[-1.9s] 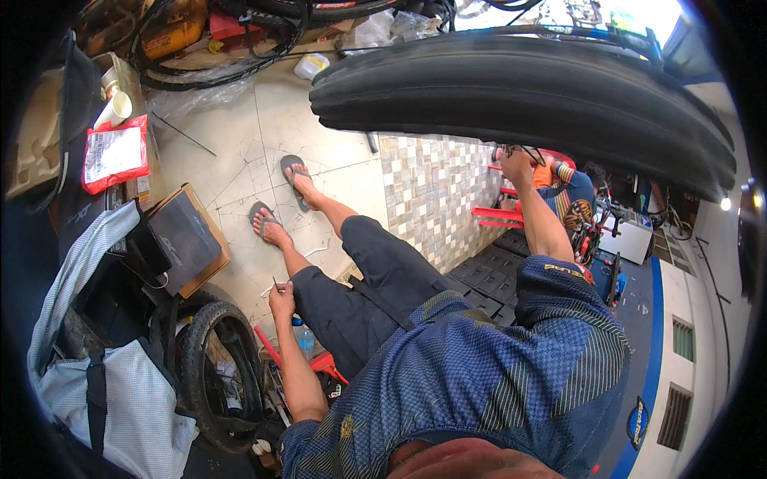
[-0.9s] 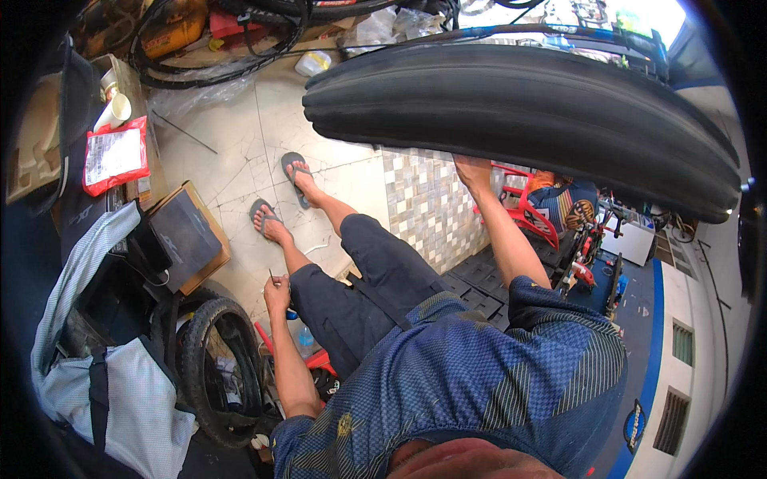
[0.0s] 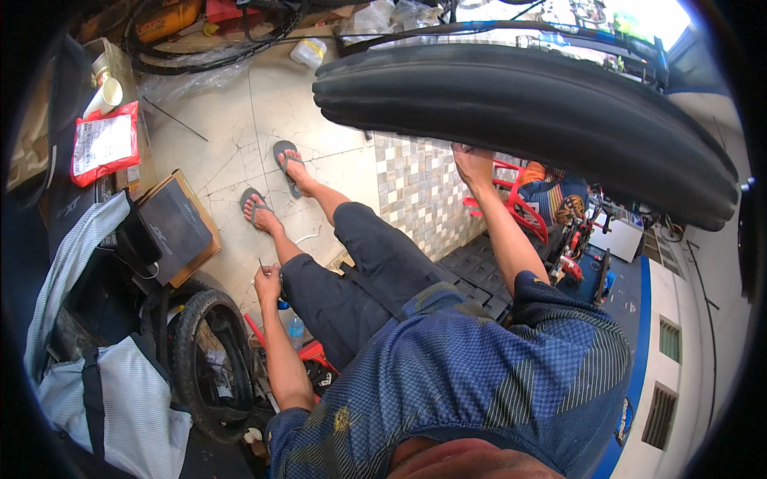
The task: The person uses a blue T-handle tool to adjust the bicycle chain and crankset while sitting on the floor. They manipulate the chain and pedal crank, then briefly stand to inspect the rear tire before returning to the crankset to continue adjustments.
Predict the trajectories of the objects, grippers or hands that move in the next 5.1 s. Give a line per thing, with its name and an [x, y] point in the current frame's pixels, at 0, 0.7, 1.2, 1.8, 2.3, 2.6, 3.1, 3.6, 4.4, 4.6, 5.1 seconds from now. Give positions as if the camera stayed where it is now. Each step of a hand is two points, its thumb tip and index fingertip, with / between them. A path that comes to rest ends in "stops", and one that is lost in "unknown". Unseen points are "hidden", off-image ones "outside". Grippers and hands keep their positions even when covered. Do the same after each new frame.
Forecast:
blue T-handle hex key: [265, 272] [263, 271] [263, 280] [258, 275] [259, 275] [251, 274] [246, 248] [417, 215] [415, 245] [395, 249] [381, 245]
bicycle crank arm with metal pedal: [467, 148] [496, 132] stops
bicycle rear wheel with knobby tire: [525, 110] [532, 91] stops
left hand: [275, 263]/[272, 270] [271, 259]/[269, 267] [271, 270]/[268, 276] [266, 265]/[264, 272] [268, 265]/[266, 272] [261, 267]/[258, 275] [261, 263]/[248, 259] [422, 228]/[409, 220] [405, 259]/[402, 252] [388, 258]/[385, 254] [375, 248]/[371, 254]
right hand: [451, 141]/[463, 125] [405, 221]/[405, 203] [393, 220]/[393, 206] [390, 225]/[390, 211] [391, 226]/[390, 212] [393, 229]/[391, 214] [414, 272]/[411, 275] [397, 304]/[394, 301] [373, 274]/[367, 273] [362, 276]/[358, 276] [374, 296]/[373, 296]

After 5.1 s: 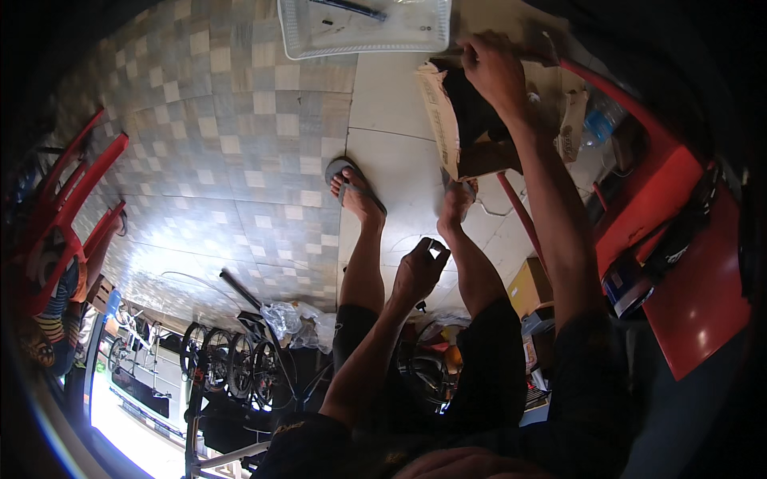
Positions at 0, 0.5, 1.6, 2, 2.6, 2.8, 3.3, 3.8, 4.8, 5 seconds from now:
blue T-handle hex key: [425, 275] hidden [309, 365] [241, 462] outside [367, 472] [340, 470] [300, 431] [308, 423] [306, 427]
bicycle crank arm with metal pedal: [340, 441] [340, 441] [340, 441] [340, 441] [340, 441] [340, 441] [340, 441] [330, 407] [306, 424] [308, 435]
small metal bolt: hidden hidden [180, 312] [187, 455] hidden hidden hidden hidden hidden hidden
left hand: [434, 262]/[445, 252] [439, 249]/[433, 245] [273, 311]/[280, 301] [201, 456]/[191, 441] [305, 475]/[307, 472] [339, 460]/[342, 457] [340, 450]/[338, 453] [321, 388]/[318, 388] [275, 397]/[272, 400] [307, 395]/[306, 397]
right hand: [469, 50]/[467, 43] [450, 17]/[447, 7] [172, 331]/[151, 256] [189, 470]/[150, 446] outside [374, 473]/[357, 476] [342, 474]/[335, 464] [305, 434]/[299, 428] [313, 422]/[308, 423] [310, 427]/[306, 427]

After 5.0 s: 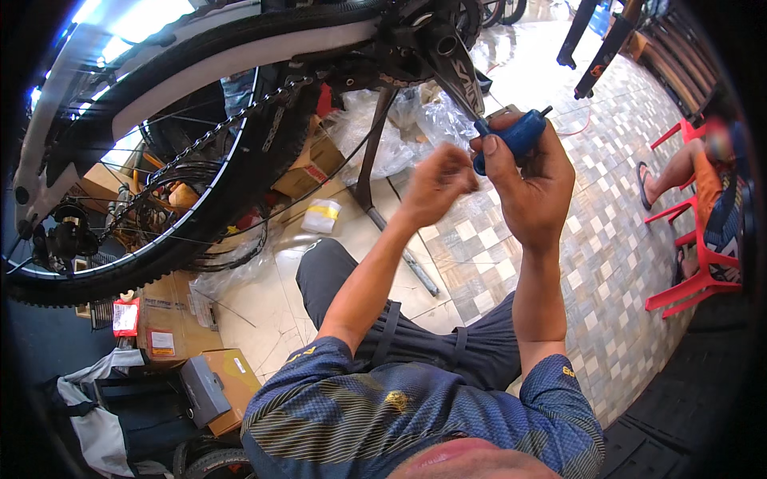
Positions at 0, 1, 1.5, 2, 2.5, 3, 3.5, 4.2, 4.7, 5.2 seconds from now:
blue T-handle hex key: [506, 139] [496, 119] [493, 109] [450, 122] [556, 158] [562, 88] [549, 76] [533, 91] [459, 116] [592, 149]
bicycle crank arm with metal pedal: [463, 78] [463, 78] [463, 78] [463, 78] [463, 78] [484, 62] [477, 61] [478, 58] [470, 58] [475, 71]
left hand: [467, 163]/[468, 155] [351, 65]/[347, 49] [354, 69]/[358, 51] [357, 78]/[358, 56] [400, 95]/[412, 86] [454, 83]/[457, 71] [457, 81]/[467, 72] [453, 77]/[472, 73] [470, 70]/[493, 61] [471, 72]/[493, 74]
right hand: [491, 142]/[497, 125] [468, 124]/[478, 112] [481, 86]/[466, 89] [443, 124]/[451, 129] [513, 146]/[540, 156] [522, 76]/[527, 108] [524, 53]/[532, 86] [537, 47]/[535, 76] [480, 114]/[478, 93] [561, 127]/[569, 116]

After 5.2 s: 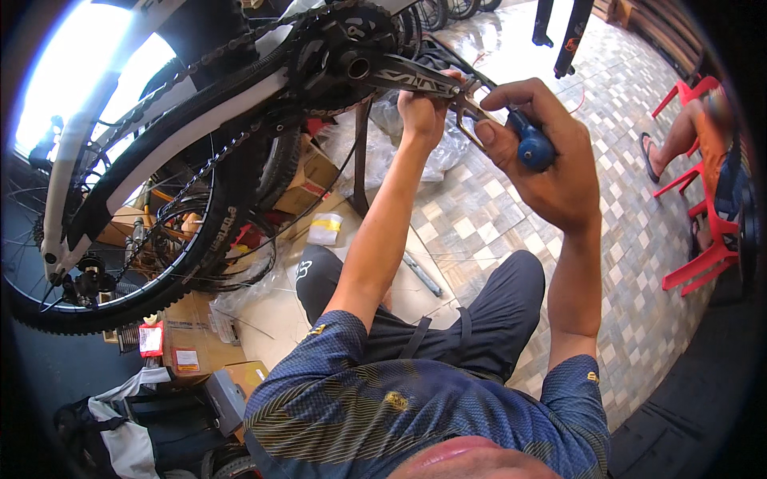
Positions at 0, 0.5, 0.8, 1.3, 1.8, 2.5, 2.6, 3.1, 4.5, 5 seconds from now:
blue T-handle hex key: [526, 141] [506, 158] [490, 158] [469, 137] [458, 110] [455, 100] [446, 95] [415, 148] [473, 182] [550, 103]
bicycle crank arm with metal pedal: [410, 79] [401, 92] [391, 108] [348, 127] [328, 128] [337, 124] [336, 124] [338, 125] [375, 118] [429, 74]
left hand: [425, 75]/[448, 72] [405, 95]/[424, 92] [379, 111]/[394, 109] [319, 147]/[331, 145] [294, 152]/[304, 152] [300, 147]/[310, 148] [303, 147]/[311, 148] [306, 150]/[323, 144] [316, 101]/[319, 93] [320, 99]/[323, 90]
right hand: [481, 126]/[493, 110] [479, 142]/[480, 133] [465, 144]/[463, 127] [435, 131]/[438, 126] [423, 100]/[424, 115] [407, 93]/[426, 116] [396, 119]/[419, 129] [422, 155]/[420, 136] [440, 183]/[456, 191] [519, 99]/[532, 113]

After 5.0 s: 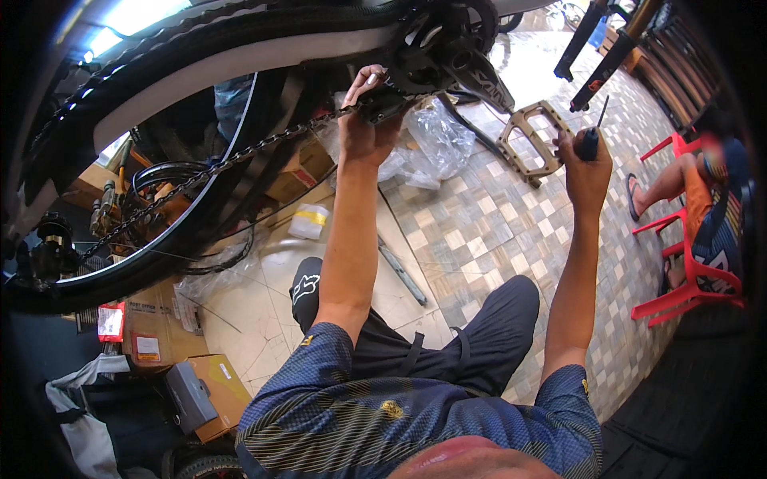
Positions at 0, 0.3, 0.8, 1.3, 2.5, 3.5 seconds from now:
blue T-handle hex key: [587, 141] [581, 138] [578, 164] [518, 170] [504, 138] [517, 124]
left hand: [373, 79]/[379, 71] [366, 75]/[370, 68] [361, 71]/[367, 64] [382, 63]/[387, 49] [378, 69]/[380, 55] [380, 65]/[383, 55]
right hand: [560, 131]/[568, 146] [554, 131]/[566, 144] [549, 151]/[571, 150] [482, 146]/[496, 138] [509, 159]/[514, 122] [495, 155]/[520, 111]

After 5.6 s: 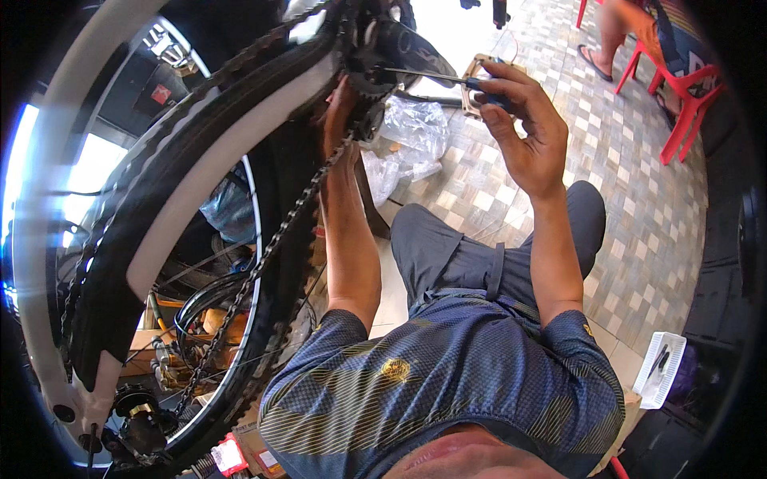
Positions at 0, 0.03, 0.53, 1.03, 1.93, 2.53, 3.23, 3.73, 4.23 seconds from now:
blue T-handle hex key: [485, 92] [487, 93] [491, 63] [488, 88] [539, 33] [506, 16] [486, 24] [499, 35] [522, 29]
left hand: [329, 83]/[333, 72] [329, 86]/[333, 74] [331, 85]/[327, 72] [331, 92]/[318, 75] [410, 63]/[419, 54] [420, 44]/[426, 30] [415, 51]/[424, 40] [413, 54]/[421, 44] [418, 44]/[422, 34]
right hand: [481, 111]/[487, 86] [482, 111]/[486, 87] [495, 90]/[530, 23] [472, 112]/[475, 63] [528, 39]/[537, 5] [487, 17]/outside [492, 36]/outside [487, 51]/[486, 3] [517, 39]/[507, 7]

